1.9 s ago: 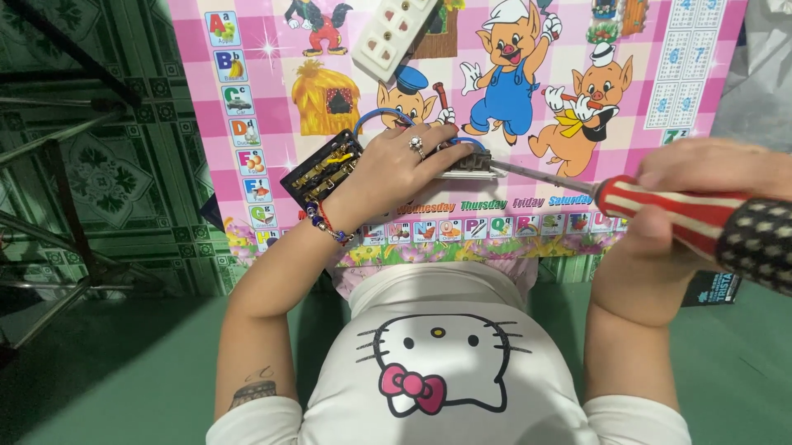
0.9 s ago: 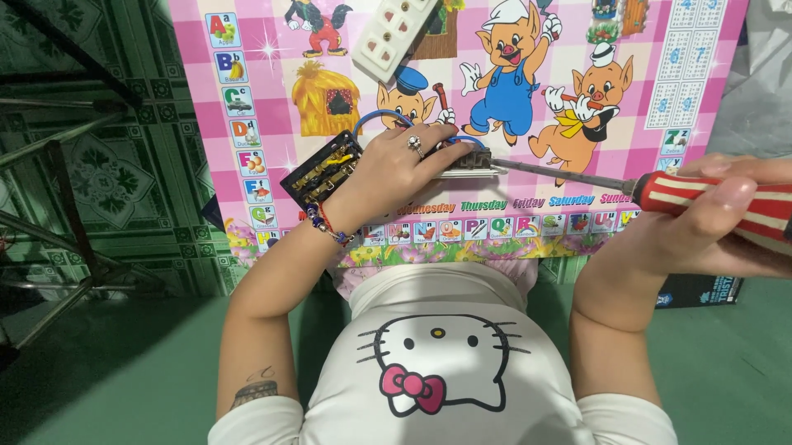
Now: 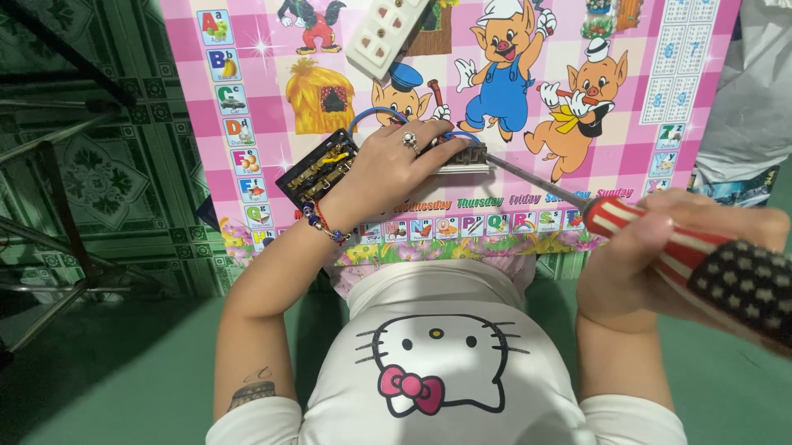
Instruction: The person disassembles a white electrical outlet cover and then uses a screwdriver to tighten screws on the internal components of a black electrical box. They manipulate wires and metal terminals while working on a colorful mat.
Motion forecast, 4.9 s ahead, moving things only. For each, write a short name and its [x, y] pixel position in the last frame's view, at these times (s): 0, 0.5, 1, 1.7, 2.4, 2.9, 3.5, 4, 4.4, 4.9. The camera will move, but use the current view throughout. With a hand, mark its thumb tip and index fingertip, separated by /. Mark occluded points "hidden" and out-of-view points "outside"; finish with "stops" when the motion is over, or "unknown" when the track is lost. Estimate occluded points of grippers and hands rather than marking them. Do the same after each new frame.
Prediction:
stars-and-stripes screwdriver: [637, 229] [607, 187] [730, 173] [580, 65] [518, 77] stops
white outlet with dark back and blue wires: [458, 159] [455, 168] [459, 169] [447, 159] [460, 145] [433, 159] [426, 163] [447, 177] [447, 170] [446, 149]
black socket box with brass terminals: [317, 171] [319, 173] [313, 178] [332, 172] [332, 172] [314, 173] [326, 162] [336, 166] [333, 152] [327, 203]
left hand: [443, 160]/[463, 138] [449, 174]/[463, 155] [432, 190]/[459, 151] [453, 184]/[474, 159] [428, 165]/[444, 148] [421, 160]/[418, 151] [403, 161]/[391, 138] [430, 186]/[383, 176] [420, 174]/[408, 177] [438, 171]/[415, 168]
right hand: [674, 212]/[748, 227] [549, 177]/[586, 158] outside/[764, 163] [564, 53]/outside [464, 177]/[463, 143] [475, 161]/[460, 169] [470, 165]/[467, 187] [500, 167]/[491, 196] [490, 169]/[487, 178] [485, 145]/[471, 139]

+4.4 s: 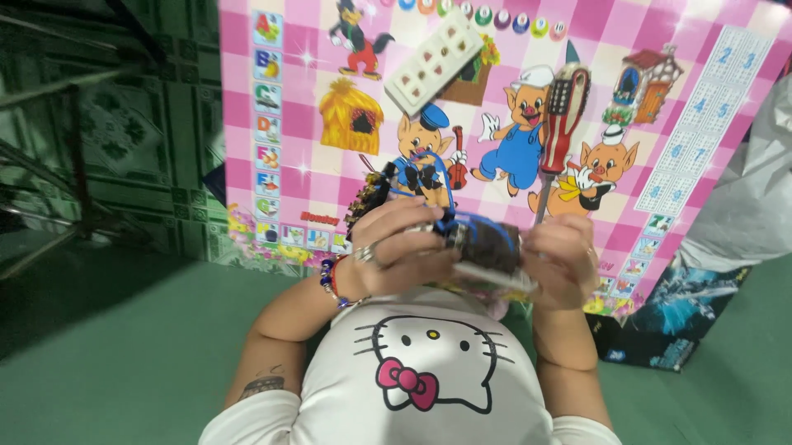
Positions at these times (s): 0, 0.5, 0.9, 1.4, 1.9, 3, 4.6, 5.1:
stars-and-stripes screwdriver: [554, 155] [554, 155] [554, 155] [559, 198] [535, 231] stops
white outlet with dark back and blue wires: [483, 251] [477, 221] [475, 242] [474, 242] [481, 245] [479, 207] [467, 231] [476, 246]
black socket box with brass terminals: [370, 198] [351, 232] [345, 227] [350, 223] stops
left hand: [462, 256]/[451, 255] [472, 248]/[448, 235] [459, 250]/[451, 236] [471, 252]/[458, 231] [465, 245]/[468, 235] outside [348, 233]/[414, 255] [410, 247]/[433, 253]
right hand: [519, 256]/[511, 261] [508, 219]/[498, 212] [507, 250]/[531, 239] [548, 200]/[575, 198] [541, 216]/[563, 201] [498, 225]/[512, 203] [477, 249]/[501, 238] [473, 258]/[502, 250]

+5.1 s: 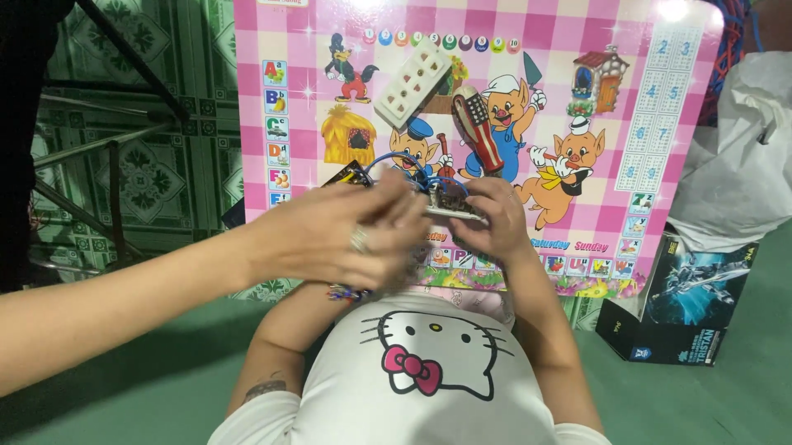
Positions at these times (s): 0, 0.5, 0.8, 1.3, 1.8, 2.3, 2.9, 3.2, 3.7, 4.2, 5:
small green screwdriver: hidden hidden hidden [421, 230] [465, 213] [486, 192] [540, 181] [549, 181] [568, 173] [530, 200] [506, 218]
white outlet with dark back and blue wires: [448, 201] [440, 206] [426, 210] [444, 218] [408, 196] [446, 201] [448, 195] stops
left hand: [373, 182]/[395, 186] [353, 189]/[387, 180] [333, 207]/[387, 206] [372, 166]/[390, 180] [465, 188]/[476, 195] [444, 213]/[447, 187] [438, 205]/[455, 181] [437, 203]/[452, 178] [442, 206]/[454, 177] [445, 200]/[449, 174] [445, 198]/[451, 175]
right hand: [448, 215]/[470, 199] [441, 222]/[455, 201] [433, 233]/[444, 209] [425, 219]/[447, 197] [454, 217]/[471, 193] [485, 194]/[495, 184] [521, 184]/[546, 160] [539, 191]/[570, 178] [566, 161]/[569, 153] [517, 185]/[526, 192] [492, 190]/[497, 201]

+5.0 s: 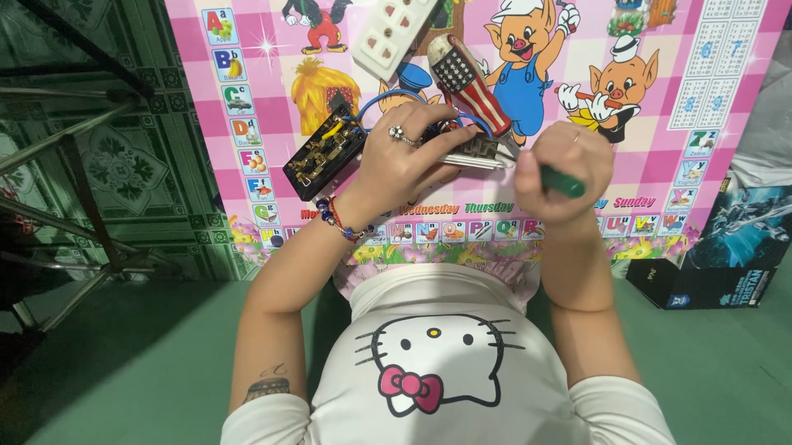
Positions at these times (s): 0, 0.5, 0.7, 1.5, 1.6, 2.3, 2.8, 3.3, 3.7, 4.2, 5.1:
small green screwdriver: [549, 177] [560, 168] [563, 165] [533, 174] [539, 167] [524, 172] [543, 172] [543, 185] [543, 172] [542, 166] [581, 138]
left hand: [470, 159]/[474, 129] [467, 160]/[474, 130] [466, 163]/[474, 129] [465, 163]/[473, 130] [465, 164]/[472, 132] [467, 162]/[474, 132] [458, 170]/[465, 131] stops
right hand: [530, 142]/[537, 156] [543, 142]/[543, 156] [546, 136]/[545, 153] [508, 149]/[522, 157] [504, 153]/[526, 157] [507, 166]/[521, 163] [535, 171]/[552, 145] [526, 182]/[549, 170] [522, 169]/[554, 155] [547, 154]/[562, 159] [584, 128]/[604, 116]

